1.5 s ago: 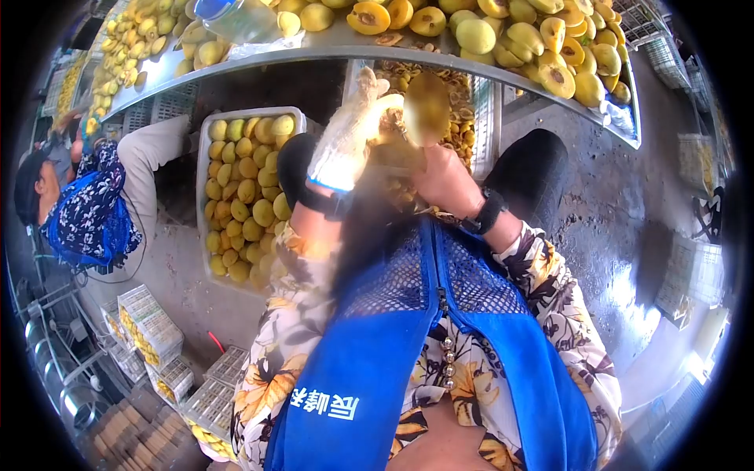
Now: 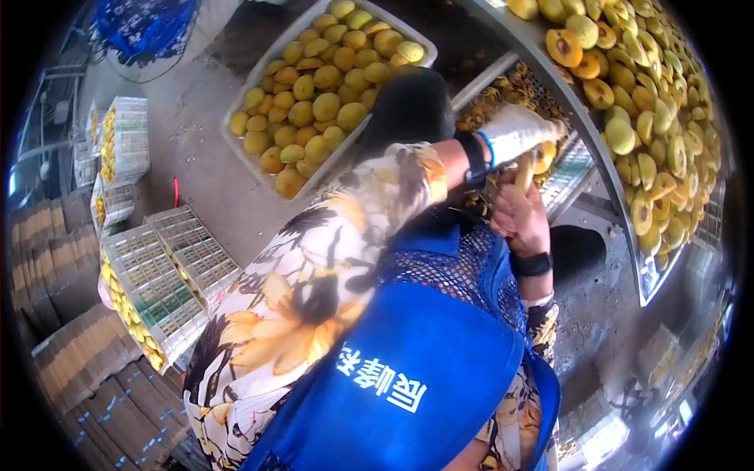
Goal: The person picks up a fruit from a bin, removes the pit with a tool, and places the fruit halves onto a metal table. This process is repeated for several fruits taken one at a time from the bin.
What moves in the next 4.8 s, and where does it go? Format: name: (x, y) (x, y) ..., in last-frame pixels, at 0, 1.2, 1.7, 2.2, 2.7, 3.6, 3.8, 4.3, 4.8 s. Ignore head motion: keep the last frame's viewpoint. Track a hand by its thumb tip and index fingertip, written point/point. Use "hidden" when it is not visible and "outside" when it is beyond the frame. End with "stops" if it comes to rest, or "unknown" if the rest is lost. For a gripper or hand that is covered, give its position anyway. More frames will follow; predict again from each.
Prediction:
wooden-handled pitting tool: (524, 173) (529, 185) (515, 170) (533, 177) (554, 217) (580, 158) (579, 161) (576, 168) (549, 160)
yellow peach half: (543, 155) (264, 105) (256, 125) hidden hidden hidden hidden hidden hidden
yellow peach half: (563, 48) (563, 48) (563, 48) (563, 48) (568, 53) (557, 140) (551, 148) (539, 138) (558, 148)
left hand: (557, 133)/(545, 147) (275, 105)/(271, 113) (273, 133)/(267, 132) (346, 83)/(324, 82) (577, 62)/(568, 35) (551, 107)/(558, 121) (554, 133)/(559, 140) (541, 104)/(547, 126) (552, 136)/(561, 129)
right hand: (504, 188)/(506, 181) (517, 188)/(515, 188) (500, 174)/(499, 175) (517, 188)/(517, 186) (539, 223)/(538, 218) (561, 156)/(577, 146) (554, 162)/(564, 153) (546, 172)/(551, 173) (517, 192)/(544, 187)

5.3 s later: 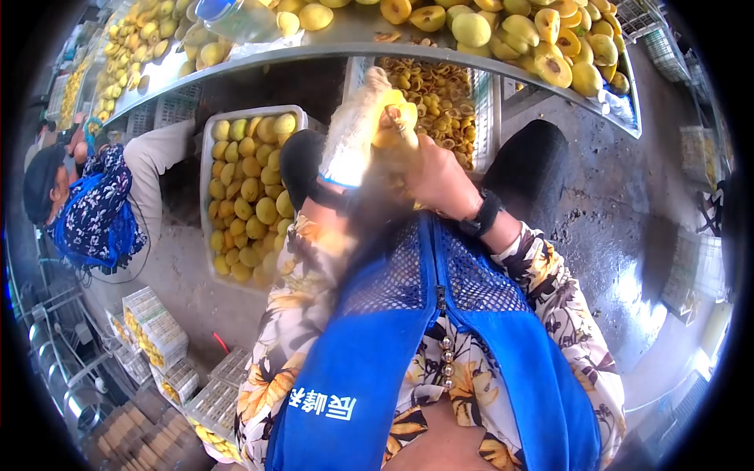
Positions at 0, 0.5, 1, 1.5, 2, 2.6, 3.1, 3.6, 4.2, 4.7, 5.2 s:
wooden-handled pitting tool: (404, 131) (396, 146) (370, 157) (423, 129) (387, 123) (376, 139) (351, 141) (370, 140) (373, 142) (352, 151) (361, 147)
yellow peach half: (394, 115) (391, 111) (381, 118) (239, 234) (217, 232) (246, 251) hidden hidden hidden hidden hidden
left hand: (378, 97)/(390, 95) (369, 101)/(379, 101) (355, 97)/(380, 105) (221, 228)/(227, 222) (193, 231)/(199, 225) (253, 254)/(244, 251) (256, 247)/(250, 248) (255, 241)/(246, 248) (264, 252)/(255, 248) (267, 242)/(257, 247) (260, 245)/(256, 247)
right hand: (404, 169)/(413, 154) (386, 176)/(386, 173) (373, 182)/(367, 172) (414, 141)/(411, 138) (376, 145)/(375, 139) (367, 161)/(369, 155) (343, 165)/(344, 158) (363, 163)/(363, 158) (364, 165)/(366, 159) (349, 174)/(351, 170) (351, 171)/(353, 167)

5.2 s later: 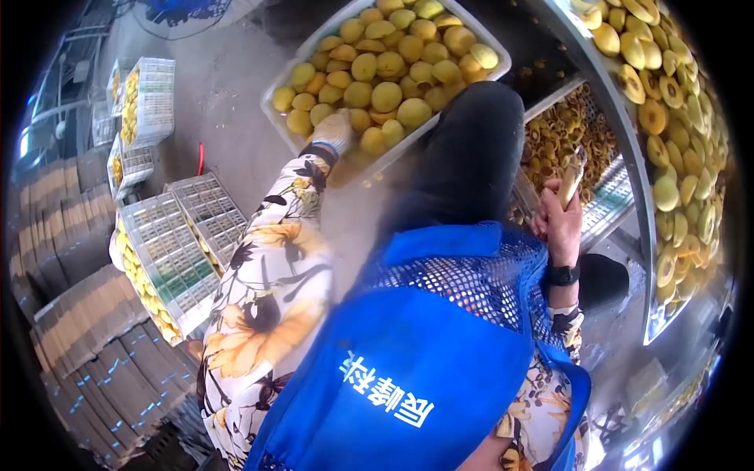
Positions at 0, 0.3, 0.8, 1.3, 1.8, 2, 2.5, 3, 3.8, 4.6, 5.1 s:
wooden-handled pitting tool: (570, 184) (574, 186) (594, 208) (614, 242) (618, 262) (634, 261) (629, 198) (602, 200) (637, 236) (564, 194) (556, 188)
yellow peach half: (652, 117) (652, 117) (652, 117) (652, 117) (657, 122) (662, 127) (611, 171) (624, 186) (546, 175) (336, 179) (305, 166)
left hand: (355, 122)/(347, 118) (363, 109)/(359, 107) (422, 76)/(415, 75) (615, 210)/(627, 205) (665, 133)/(665, 126) (672, 140)/(667, 119) (627, 147)/(629, 163) (646, 171)/(643, 186) (586, 212)/(575, 213) (307, 160)/(331, 167) (297, 150)/(301, 157)
right hand: (544, 187)/(545, 182) (551, 192)/(551, 187) (573, 206)/(574, 203) (603, 236)/(608, 231) (607, 258)/(614, 251) (626, 253)/(636, 246) (618, 200)/(625, 197) (584, 220)/(597, 217) (627, 241)/(624, 228) (545, 202)/(548, 194) (538, 195)/(542, 188)

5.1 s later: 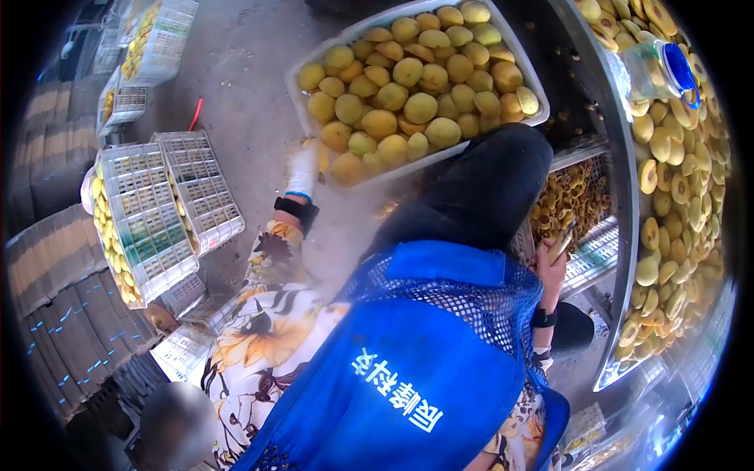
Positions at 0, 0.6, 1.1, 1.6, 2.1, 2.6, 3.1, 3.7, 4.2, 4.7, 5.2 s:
wooden-handled pitting tool: (558, 245) (558, 248) (549, 249) (539, 254) (549, 252) (547, 248) (545, 245) (549, 241) (548, 239) (544, 233) (547, 224)
yellow peach half: (318, 155) (308, 152) (362, 143) (410, 152) (336, 101) (296, 69) (310, 83) hidden hidden hidden hidden
left hand: (316, 138)/(317, 145) (333, 139)/(321, 144) (364, 126)/(358, 129) (409, 143)/(420, 151) (335, 96)/(328, 92) (304, 68)/(297, 66) (319, 73)/(314, 65) (321, 72)/(316, 70) (316, 58)/(317, 51) (330, 45)/(328, 48) (329, 45)/(326, 45)
right hand: (542, 247)/(545, 241) (541, 247)/(546, 242) (537, 251)/(545, 246) (534, 266)/(542, 249) (540, 254)/(548, 246) (535, 252)/(548, 244) (532, 247)/(543, 239) (540, 240)/(549, 238) (539, 240)/(552, 232) (532, 236)/(543, 227) (536, 224)/(543, 220)

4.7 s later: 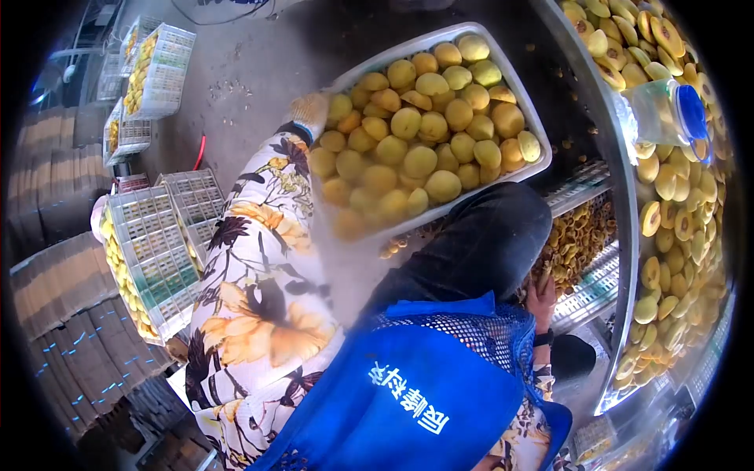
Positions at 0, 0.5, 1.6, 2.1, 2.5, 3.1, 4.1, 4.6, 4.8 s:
wooden-handled pitting tool: (543, 279) (545, 272) (540, 276) (540, 277) (538, 276) (558, 279) (550, 261) (551, 268) (561, 269)
left hand: (324, 97)/(322, 98) (323, 97)/(321, 95) (332, 104)/(318, 88) (320, 110)/(312, 100) (324, 109)/(318, 105) (336, 104)/(327, 98) (335, 82)/(328, 80) (321, 115)/(313, 111) (329, 110)/(329, 107)
right hand: (530, 284)/(543, 272) (534, 273)/(542, 268) (528, 282)/(541, 273) (530, 278)/(542, 270) (527, 280)/(539, 269) (548, 277)/(559, 269) (544, 262)/(553, 254) (540, 273)/(550, 269) (550, 270)/(559, 268)

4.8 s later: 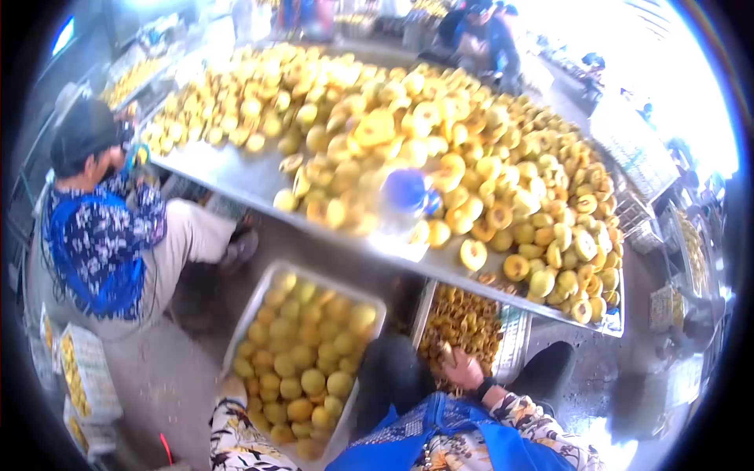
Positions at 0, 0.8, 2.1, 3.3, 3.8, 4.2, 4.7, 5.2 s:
wooden-handled pitting tool: (449, 354) (472, 372) (485, 376) (497, 366) (503, 377) (508, 370) (482, 383) (480, 393)
yellow peach half: hidden hidden (497, 191) (471, 380) (491, 380) (475, 390) (481, 381) (487, 390)
left hand: (236, 382)/(235, 379) (322, 336)/(307, 336) (511, 195)/(489, 188) (461, 372)/(465, 364) (482, 378)/(488, 373) (470, 382)/(471, 377) (474, 377)/(477, 378) (486, 371)/(490, 370)
right hand: (441, 364)/(448, 355) (469, 383)/(476, 377) (488, 386)/(487, 375) (487, 374)/(489, 365) (490, 387)/(493, 377) (491, 387)/(497, 378) (484, 404)/(491, 394) (479, 413)/(481, 402)

